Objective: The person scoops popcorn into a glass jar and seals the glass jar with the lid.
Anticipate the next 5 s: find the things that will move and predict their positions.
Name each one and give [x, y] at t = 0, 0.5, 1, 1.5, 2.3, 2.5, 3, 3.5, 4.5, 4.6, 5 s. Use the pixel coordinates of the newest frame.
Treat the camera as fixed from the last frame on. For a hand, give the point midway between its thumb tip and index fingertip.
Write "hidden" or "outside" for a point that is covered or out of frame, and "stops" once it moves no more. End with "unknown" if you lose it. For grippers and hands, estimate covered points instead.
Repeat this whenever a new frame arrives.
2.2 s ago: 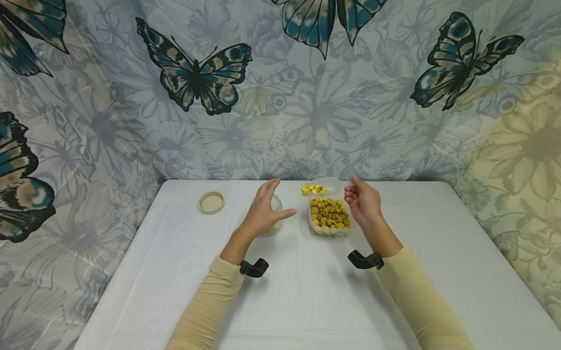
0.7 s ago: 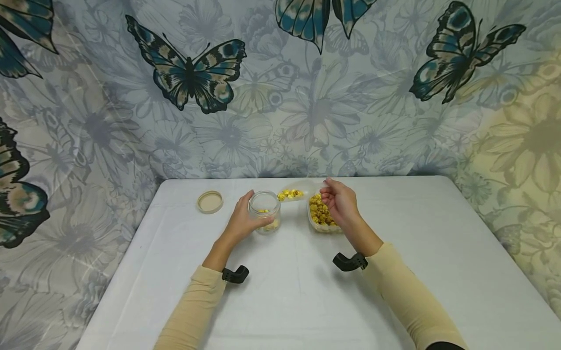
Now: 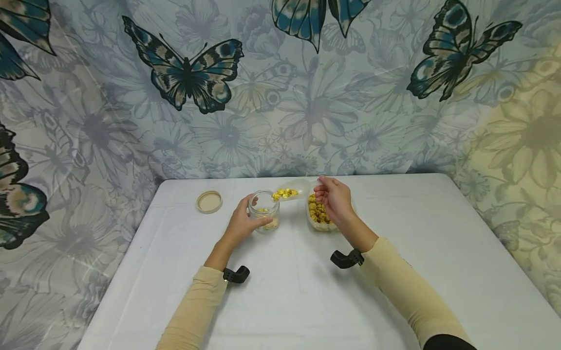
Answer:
clear plastic scoop: [296, 190] [295, 186] [289, 183] [283, 182] [286, 182] [287, 182] [290, 182] [295, 180] [316, 173] [318, 173] [329, 178]
scoopful of popcorn: [285, 193] [284, 192] [280, 191] [270, 198] hidden hidden hidden hidden hidden hidden hidden
left hand: [271, 205] [270, 206] [270, 206] [270, 206] [270, 206] [270, 206] [270, 206] [269, 204] [282, 190] [284, 189] [298, 190]
right hand: [328, 177] [324, 171] [316, 169] [304, 166] [308, 163] [311, 164] [316, 164] [324, 162] [350, 156] [352, 156] [366, 160]

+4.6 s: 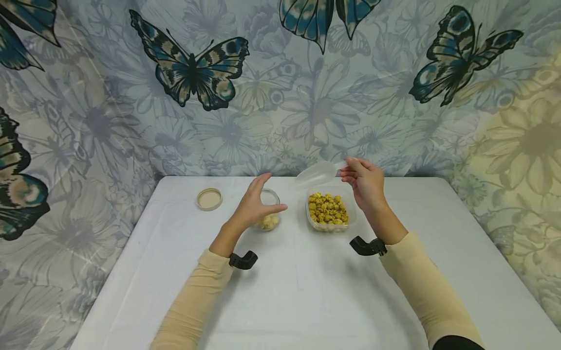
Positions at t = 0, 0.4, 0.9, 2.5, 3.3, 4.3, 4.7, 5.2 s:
clear plastic scoop: [320, 173] [331, 178] [340, 183] [349, 202] [354, 194] [342, 209] [339, 213] [338, 212]
left hand: [286, 189] [300, 189] [317, 197] [323, 211] unknown
right hand: [355, 157] [368, 161] [377, 167] [383, 191] [376, 175] [368, 196] [366, 203] [366, 203]

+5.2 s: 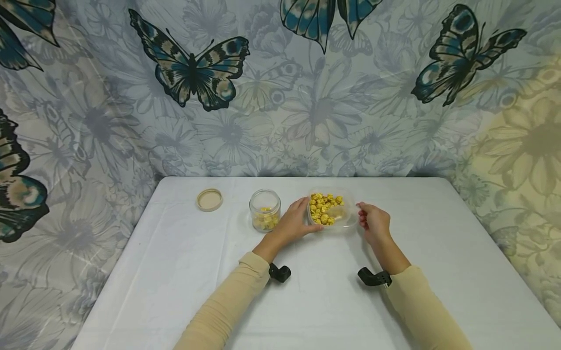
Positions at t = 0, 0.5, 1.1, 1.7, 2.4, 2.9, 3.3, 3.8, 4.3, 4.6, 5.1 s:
clear plastic scoop: [339, 213] [339, 212] [339, 213] [339, 211] [338, 211] [339, 209] [340, 208] [341, 207] [341, 204] [340, 203] [340, 198]
scoopful of popcorn: hidden hidden [328, 212] [327, 211] [327, 212] [327, 210] [329, 208] [330, 207] [330, 205] [329, 204] [329, 199]
right hand: [368, 204] [367, 204] [374, 203] [372, 202] [370, 202] [373, 202] [376, 201] [377, 200] [377, 198] [377, 195] [376, 189]

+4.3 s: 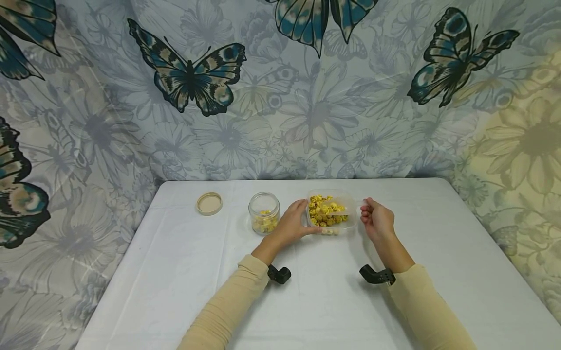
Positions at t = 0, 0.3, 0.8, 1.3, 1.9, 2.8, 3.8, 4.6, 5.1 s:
clear plastic scoop: [339, 206] [338, 205] [338, 200] [335, 194] [326, 190] [310, 190] [301, 193] [298, 192] [295, 189]
scoopful of popcorn: [329, 207] [328, 206] [327, 201] [324, 195] [315, 193] [299, 192] [289, 196] [287, 196] [285, 195]
left hand: [323, 215] [323, 214] [323, 207] [320, 199] [306, 195] [280, 195] [269, 205] stops
right hand: [375, 199] [375, 197] [374, 191] [372, 184] [362, 182] [346, 182] [334, 186] [331, 183] [327, 175]

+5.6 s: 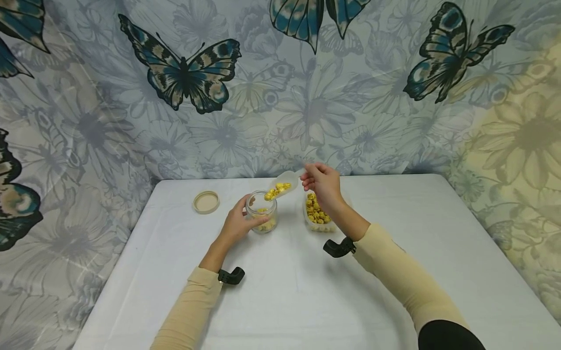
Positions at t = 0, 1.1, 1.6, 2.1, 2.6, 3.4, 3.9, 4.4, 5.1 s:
clear plastic scoop: [286, 183] [285, 183] [286, 182] [287, 182] [295, 179] [313, 172] [331, 165] [342, 172] [348, 183]
left hand: [268, 205] [268, 205] [268, 206] [267, 206] [267, 202] [278, 188] [293, 188] [305, 192] [318, 205]
right hand: [312, 165] [313, 164] [313, 165] [315, 165] [324, 163] [345, 154] [364, 148] [371, 155] [372, 164]

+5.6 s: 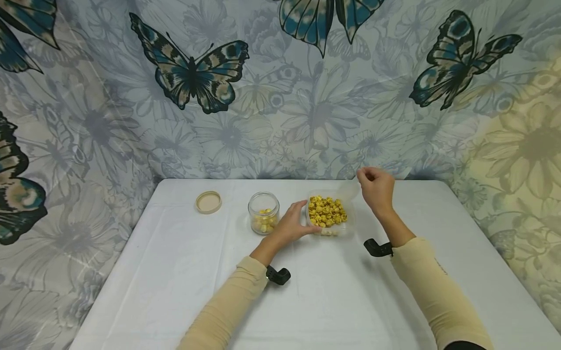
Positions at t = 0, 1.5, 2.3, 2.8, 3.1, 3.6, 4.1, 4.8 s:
clear plastic scoop: [348, 192] [342, 199] [338, 210] stops
right hand: [367, 172] [364, 180] [360, 196] [359, 201] [360, 202] [361, 201] [365, 201] [369, 200]

